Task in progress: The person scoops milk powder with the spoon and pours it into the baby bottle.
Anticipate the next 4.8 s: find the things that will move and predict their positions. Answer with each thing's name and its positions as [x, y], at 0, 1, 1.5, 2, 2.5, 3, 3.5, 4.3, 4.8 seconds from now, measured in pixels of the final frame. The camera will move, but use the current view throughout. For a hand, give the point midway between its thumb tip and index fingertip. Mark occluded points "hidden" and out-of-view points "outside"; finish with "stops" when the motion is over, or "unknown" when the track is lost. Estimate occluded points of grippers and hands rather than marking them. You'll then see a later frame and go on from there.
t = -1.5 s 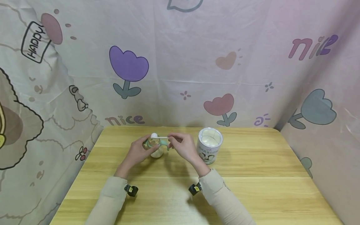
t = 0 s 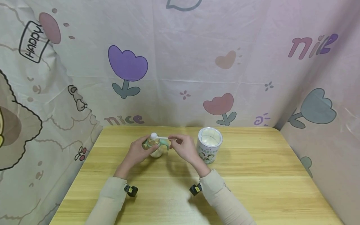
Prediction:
white plastic measuring spoon: [160, 137] [161, 138] [160, 139] [160, 136] [165, 132] [179, 127] [192, 125] [208, 128] [215, 130]
left hand: [150, 141] [151, 141] [150, 142] [150, 141] [151, 138] [161, 133] [174, 131] [193, 135] [202, 136]
right hand: [166, 140] [164, 140] [165, 141] [166, 137] [171, 132] [185, 128] [200, 126] [216, 129] [223, 131]

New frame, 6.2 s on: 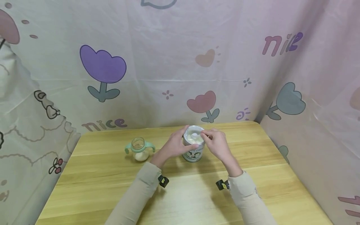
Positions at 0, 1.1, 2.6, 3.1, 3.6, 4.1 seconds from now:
right hand: [198, 134] [194, 139] [193, 140] [193, 140] [197, 135] [202, 131]

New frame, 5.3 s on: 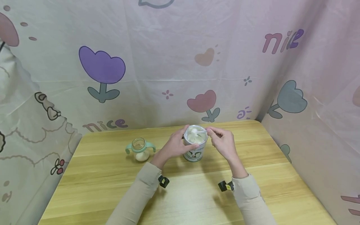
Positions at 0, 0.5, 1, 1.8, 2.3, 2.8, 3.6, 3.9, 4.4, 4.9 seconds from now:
white plastic measuring spoon: [200, 132] [200, 132] [201, 132] [193, 128] [182, 130] [174, 131] [164, 132] [161, 133] [156, 133] [152, 135]
left hand: [191, 135] [190, 135] [190, 135] [175, 132] [162, 133] [149, 136] [137, 143] [137, 144] stops
right hand: [204, 130] [205, 129] [209, 128] [201, 125] [190, 126] [182, 127] [171, 128] [168, 128] [162, 129] [158, 131]

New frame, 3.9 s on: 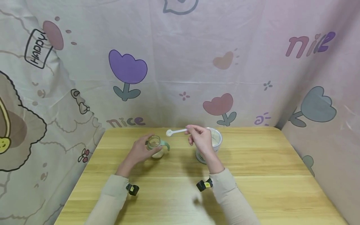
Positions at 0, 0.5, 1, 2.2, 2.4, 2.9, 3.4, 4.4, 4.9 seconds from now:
white plastic measuring spoon: [176, 132] [172, 132] [167, 134] [163, 135] stops
right hand: [183, 128] [177, 128] [173, 130] [166, 132] [165, 133] [165, 135] [164, 136] stops

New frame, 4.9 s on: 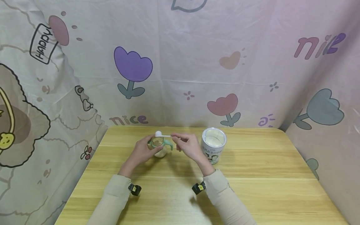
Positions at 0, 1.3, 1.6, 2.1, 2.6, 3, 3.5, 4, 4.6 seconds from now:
white plastic measuring spoon: [165, 136] [165, 136] [165, 138] [165, 138] [169, 135] [174, 131] [187, 128] [200, 128] [211, 130]
left hand: [155, 142] [155, 142] [156, 142] [155, 142] [156, 142] [156, 138] [164, 134] [177, 132] [195, 134]
right hand: [168, 138] [169, 138] [170, 139] [170, 138] [174, 133] [180, 128] [193, 125] [207, 125] [219, 127]

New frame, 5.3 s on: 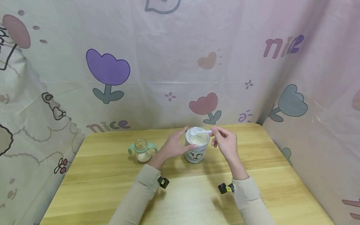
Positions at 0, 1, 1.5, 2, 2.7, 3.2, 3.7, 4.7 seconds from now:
white plastic measuring spoon: [201, 132] [201, 134] [201, 136] [202, 138] [203, 138] [200, 139] [199, 139] [202, 137]
right hand: [209, 129] [203, 134] [203, 136] [203, 137] [201, 138] [197, 139] [195, 141] [206, 132]

